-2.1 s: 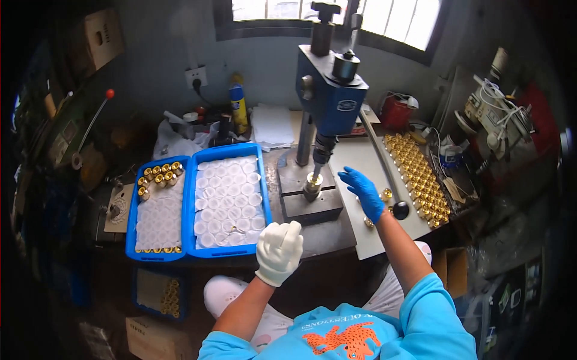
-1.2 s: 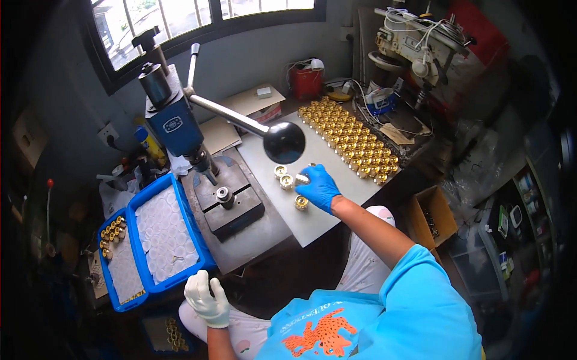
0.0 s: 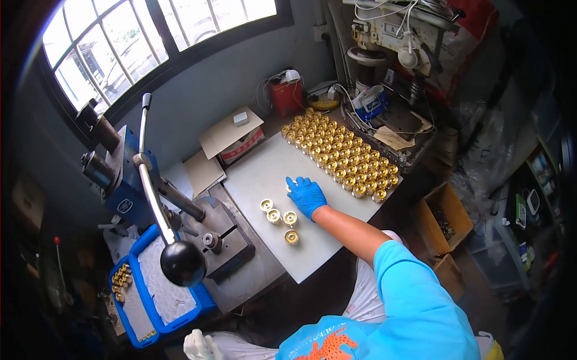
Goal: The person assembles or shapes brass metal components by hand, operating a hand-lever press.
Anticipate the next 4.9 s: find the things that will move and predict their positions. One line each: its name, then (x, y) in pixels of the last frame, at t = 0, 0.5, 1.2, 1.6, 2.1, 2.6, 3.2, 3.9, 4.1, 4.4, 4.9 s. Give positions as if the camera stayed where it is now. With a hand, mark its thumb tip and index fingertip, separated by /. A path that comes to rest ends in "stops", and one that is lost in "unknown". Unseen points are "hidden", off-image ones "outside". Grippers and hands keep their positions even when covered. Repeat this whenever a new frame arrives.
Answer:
brass cup fitting: (302, 172) (299, 142) (297, 146) stops
brass cup fitting: (291, 188) (289, 137) hidden hidden hidden hidden hidden hidden hidden hidden hidden
brass cup fitting: (267, 206) (267, 206) (267, 206) (267, 206) (267, 205) (268, 194) (270, 192) stops
brass cup fitting: (289, 219) (289, 219) (289, 219) (289, 219) (289, 219) (289, 219) (289, 219) (289, 219) (289, 219) (301, 208) (289, 209)
brass cup fitting: (292, 238) (292, 238) (292, 238) (292, 238) (292, 238) (292, 238) (292, 238) (293, 241) (306, 235) hidden hidden
blue rubber glove: (307, 196) (283, 154) (286, 147) (292, 215) (288, 202) (288, 198) (283, 201) (312, 240) (323, 234) (324, 209) (308, 213)
left hand: (209, 335)/(200, 331) (198, 333)/(188, 328) (197, 330)/(186, 326) (201, 342)/(187, 335) (199, 350)/(185, 344) (199, 341)/(188, 336) (197, 335)/(187, 331) (198, 344)/(186, 338) stops
right hand: (290, 194)/(289, 178) (271, 154)/(270, 141) (266, 145)/(273, 129) (268, 225)/(277, 197) (272, 213)/(272, 196) (272, 198)/(269, 188) (273, 199)/(269, 184) (297, 241)/(291, 231) (308, 237)/(300, 226) (306, 214)/(307, 189) (290, 213)/(294, 195)

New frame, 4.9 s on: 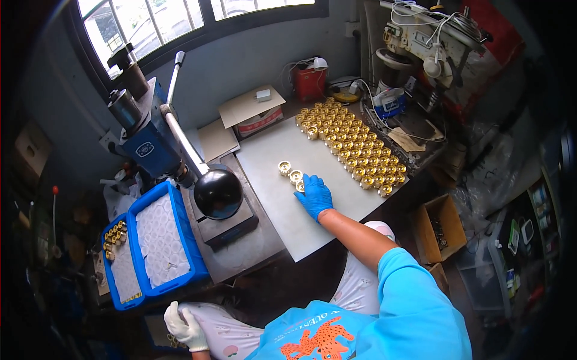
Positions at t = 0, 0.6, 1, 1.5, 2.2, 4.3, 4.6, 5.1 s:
brass cup fitting: (285, 167) (285, 167) (284, 166) (290, 160) (320, 139) stops
brass cup fitting: (297, 176) (289, 176) (288, 173) hidden hidden (325, 147) stops
brass cup fitting: (301, 186) (297, 184) hidden hidden hidden (332, 155) stops
blue rubber glove: (315, 196) (312, 193) (304, 186) (303, 176) (329, 157) (317, 170) stops
right hand: (297, 193)/(304, 177) (296, 189)/(299, 171) (289, 187)/(285, 169) (295, 176)/(285, 166) (312, 160)/(315, 145) (302, 162)/(309, 153) (303, 156)/(311, 149) (305, 156)/(311, 149)

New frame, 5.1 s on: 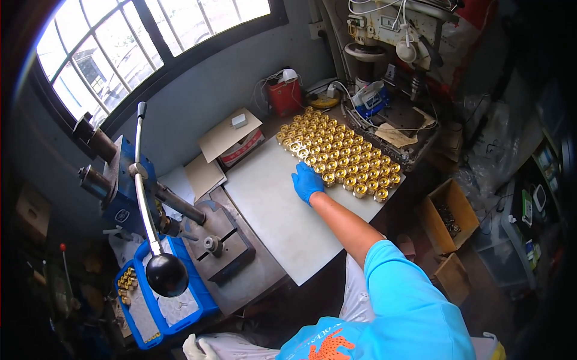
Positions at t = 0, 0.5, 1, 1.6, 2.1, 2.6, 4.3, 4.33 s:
blue rubber glove: (307, 182) (310, 182) (329, 191) (323, 222) (344, 257) (335, 265) (296, 301) (295, 302)
left hand: (201, 339)/(195, 335) (202, 339)/(194, 335) (202, 337)/(195, 334) (204, 344)/(193, 340) (206, 351)/(194, 348) (203, 358)/(192, 355) (309, 332)/(304, 334) (309, 332)/(303, 333)
right hand: (293, 175)/(298, 166) (294, 173)/(298, 171) (309, 184)/(317, 189) (300, 217)/(302, 215) (322, 253)/(323, 251) (314, 259)/(312, 259) (275, 295)/(276, 304) (275, 295)/(276, 304)

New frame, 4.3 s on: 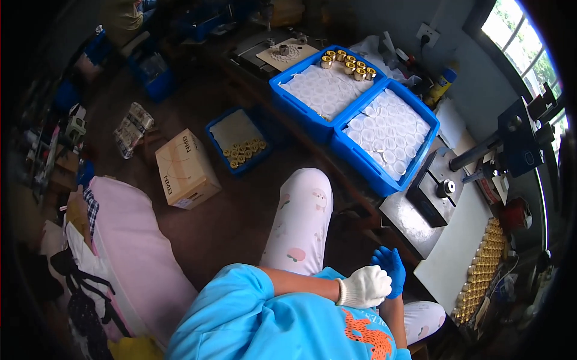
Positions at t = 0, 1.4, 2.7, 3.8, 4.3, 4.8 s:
blue rubber glove: (390, 269) (373, 269) (386, 276) (402, 281) (407, 289) (402, 269)
left hand: (382, 297)/(380, 293) (366, 268)/(368, 266) (368, 249)/(373, 254) (395, 257)/(401, 256) (406, 273)/(411, 270) (408, 253)/(413, 244)
right hand: (396, 249)/(381, 248) (360, 255)/(360, 247) (399, 294)/(389, 286) (398, 285)/(402, 268) (416, 277)/(420, 273) (408, 278)/(411, 270)

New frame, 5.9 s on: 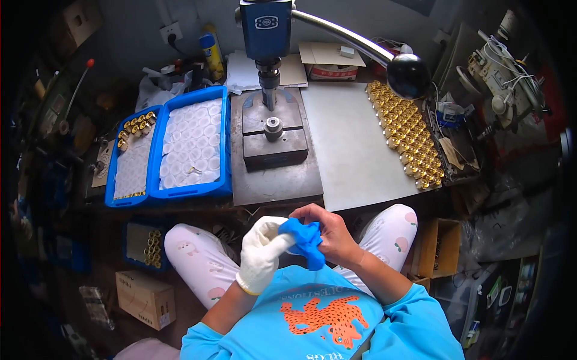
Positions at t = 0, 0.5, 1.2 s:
blue rubber glove: (304, 239) (287, 223) (283, 237)
left hand: (287, 236)/(287, 220) (267, 228)/(269, 220) (307, 248)/(281, 203)
right hand: (296, 236)/(293, 218) (308, 219)/(309, 201) (281, 251)/(291, 243)

